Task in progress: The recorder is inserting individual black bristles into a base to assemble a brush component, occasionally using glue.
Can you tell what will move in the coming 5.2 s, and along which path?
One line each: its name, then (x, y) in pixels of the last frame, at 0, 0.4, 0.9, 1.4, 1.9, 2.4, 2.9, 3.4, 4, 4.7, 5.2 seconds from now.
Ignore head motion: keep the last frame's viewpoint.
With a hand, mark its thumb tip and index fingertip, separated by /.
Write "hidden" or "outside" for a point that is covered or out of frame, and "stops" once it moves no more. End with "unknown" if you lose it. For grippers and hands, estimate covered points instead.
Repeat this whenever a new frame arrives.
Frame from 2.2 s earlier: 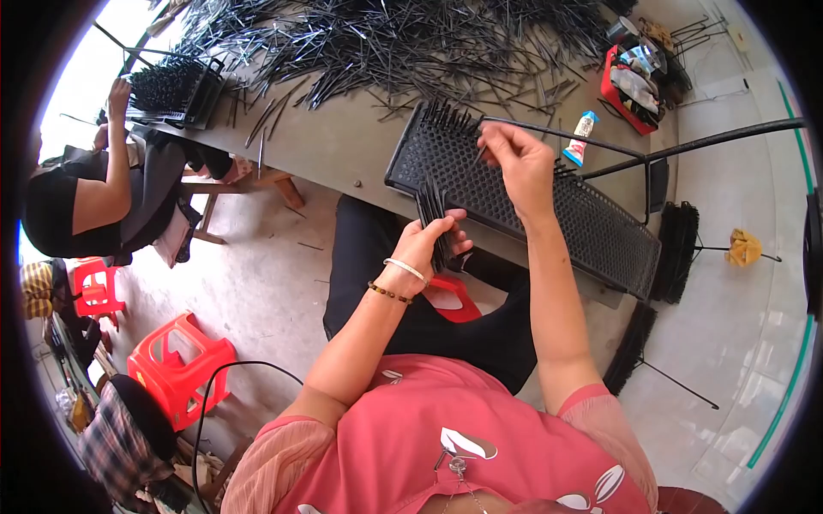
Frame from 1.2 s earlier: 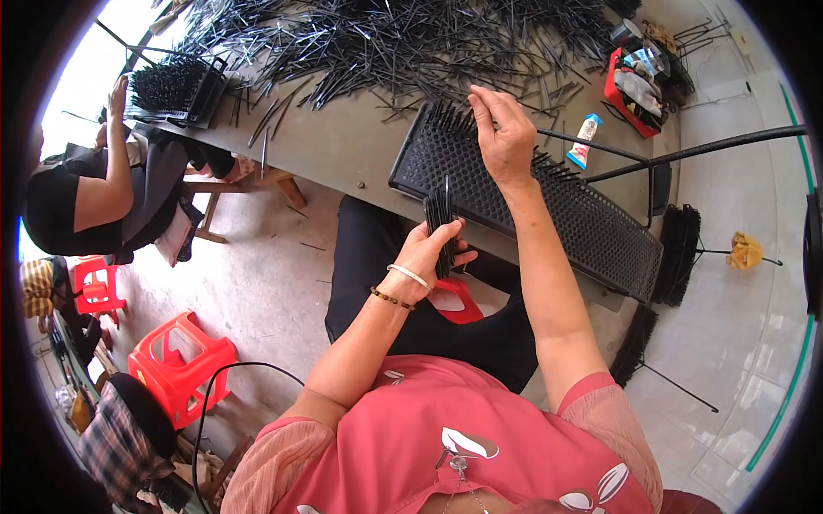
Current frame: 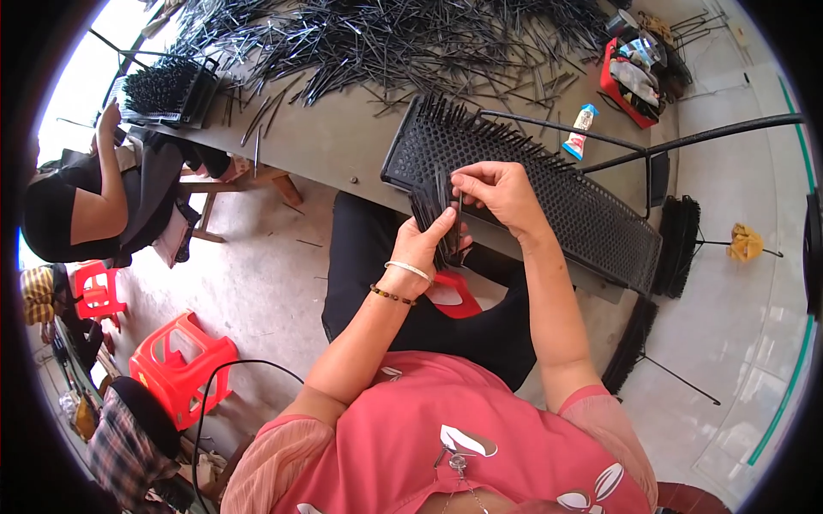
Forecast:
bundle of black bristles: (438, 218) (439, 222) (439, 225) (441, 227) (441, 228) (439, 226) (434, 223) (441, 228) (448, 229) stops
left hand: (453, 210)/(457, 209) (453, 215)/(458, 221) (458, 220)/(460, 222) (462, 222)/(460, 219) (461, 222)/(462, 219) (458, 218)/(457, 215) (453, 213)/(454, 210) (462, 220)/(462, 218) (466, 223)/(471, 220) stops
right hand: (460, 179)/(456, 181) (485, 95)/(487, 84) (471, 101)/(474, 92) (457, 113)/(462, 104) (463, 113)/(466, 104) (475, 128)/(477, 120) (484, 143)/(478, 145) (487, 97)/(487, 89) (480, 103)/(482, 95) (472, 114)/(475, 100) (483, 115)/(487, 106)

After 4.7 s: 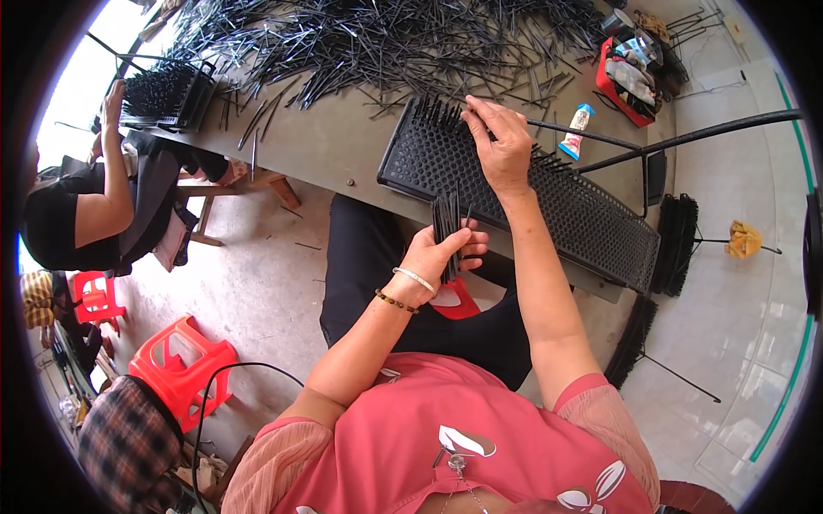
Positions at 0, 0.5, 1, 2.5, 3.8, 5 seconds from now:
right hand: (468, 115)/(471, 101) (479, 117)/(483, 108) (483, 172)/(479, 176) (489, 122)/(494, 111) (512, 116)/(518, 106) (485, 188)/(483, 185)

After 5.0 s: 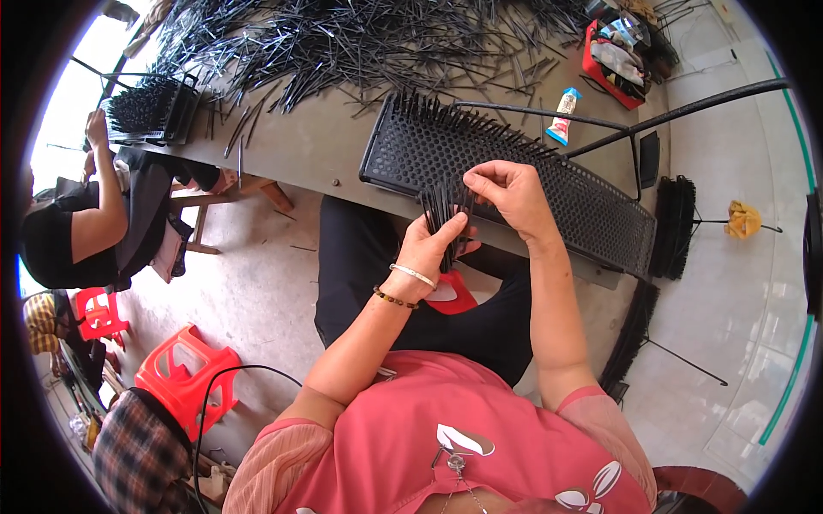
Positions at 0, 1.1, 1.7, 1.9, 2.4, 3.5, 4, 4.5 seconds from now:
bundle of black bristles: (444, 222) (444, 231) (445, 231) (445, 231) (447, 233) (450, 234) stops
left hand: (461, 216)/(464, 213) (460, 220)/(466, 221) (461, 222)/(467, 223) (462, 223)/(467, 223) (465, 226)/(469, 225) (468, 231)/(470, 227) (472, 232)/(474, 225) (471, 231)/(479, 222)
right hand: (468, 179)/(466, 176) (500, 105)/(502, 100) (487, 112)/(492, 104) (487, 113)/(490, 102) (483, 118)/(486, 106) (488, 117)/(490, 103) (485, 119)/(488, 107) (502, 191)/(495, 190)

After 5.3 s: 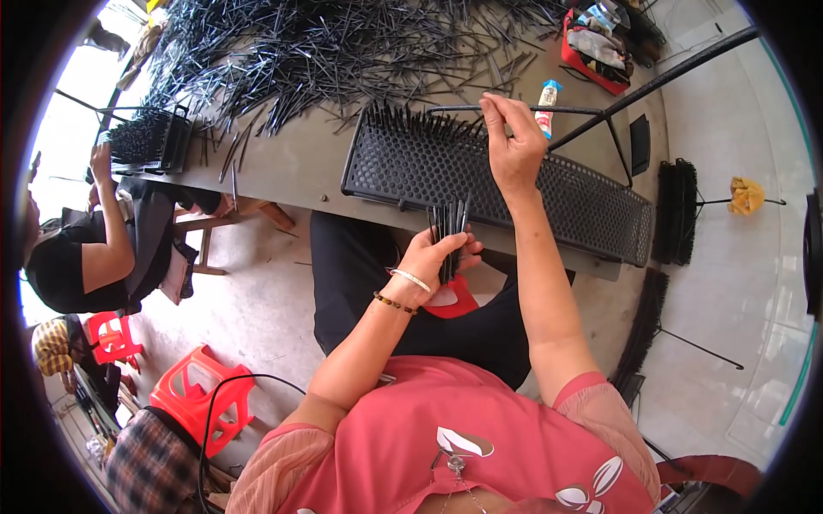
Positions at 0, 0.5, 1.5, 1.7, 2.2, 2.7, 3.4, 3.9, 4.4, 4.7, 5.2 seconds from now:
right hand: (487, 104)/(491, 97) (466, 111)/(470, 97) (471, 162)/(472, 154) (467, 182)/(464, 181) (495, 105)/(499, 95) (475, 116)/(479, 106) (485, 168)/(481, 166) (502, 111)/(506, 103) (485, 128)/(490, 117) (464, 199)/(465, 194) (517, 122)/(523, 111)

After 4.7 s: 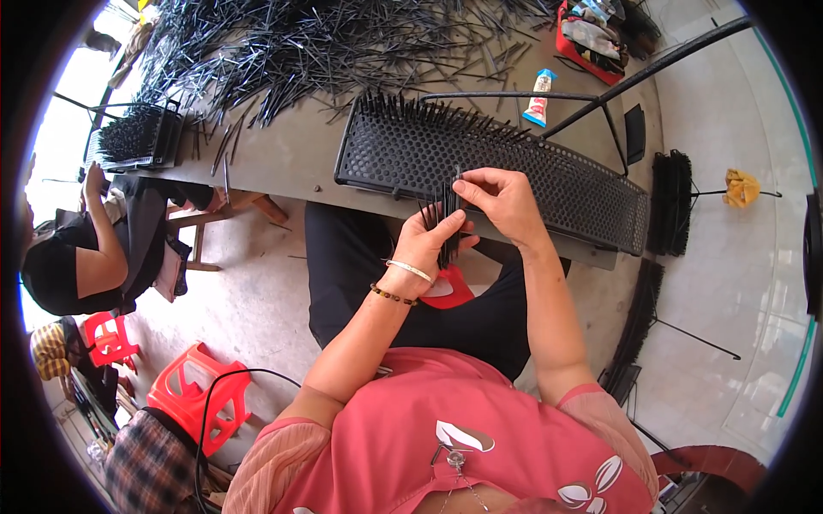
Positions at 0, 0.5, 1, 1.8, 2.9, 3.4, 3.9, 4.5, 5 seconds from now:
right hand: (459, 187)/(460, 181) (512, 109)/(518, 98) (495, 102)/(502, 92) (464, 180)/(463, 172) (478, 110)/(484, 102) (471, 108)/(478, 100) (466, 114)/(470, 106) (478, 135)/(482, 128) (507, 112)/(509, 105)

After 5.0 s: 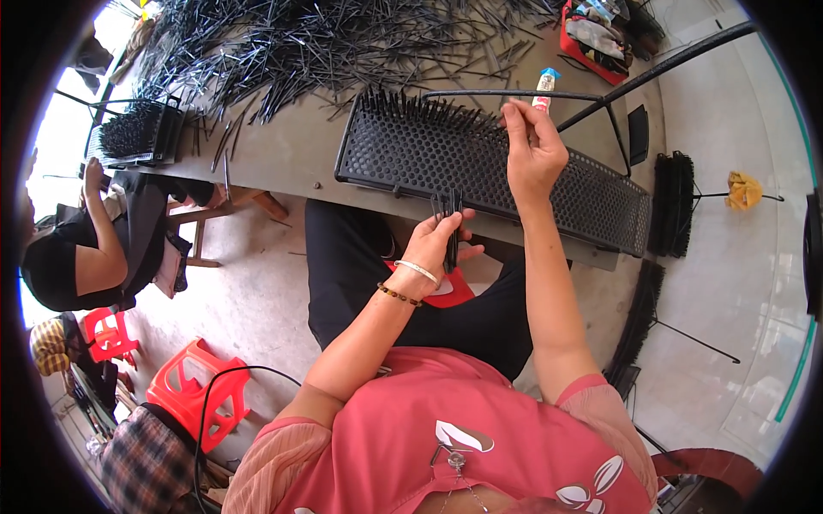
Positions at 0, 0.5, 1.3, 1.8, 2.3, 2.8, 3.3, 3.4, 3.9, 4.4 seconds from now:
bundle of black bristles: (449, 229) (445, 229) (445, 228) (432, 222) (425, 222) (425, 221) (413, 213) (409, 211) (390, 217) (390, 214)
left hand: (459, 214)/(470, 216) (459, 218)/(469, 218) (459, 219)/(466, 218) (447, 214)/(454, 211) (442, 210)/(448, 209) (442, 209)/(446, 206) (429, 199)/(436, 197) (425, 198)/(432, 196) (397, 199)/(409, 197) (398, 199)/(409, 197)
right hand: (509, 110)/(511, 103) (493, 102)/(498, 96) (477, 108)/(484, 101) (469, 115)/(478, 111) (472, 110)/(481, 113) (468, 112)/(474, 102) (434, 172)/(433, 166) (426, 172)/(424, 168) (391, 80)/(395, 71) (374, 83)/(378, 76)

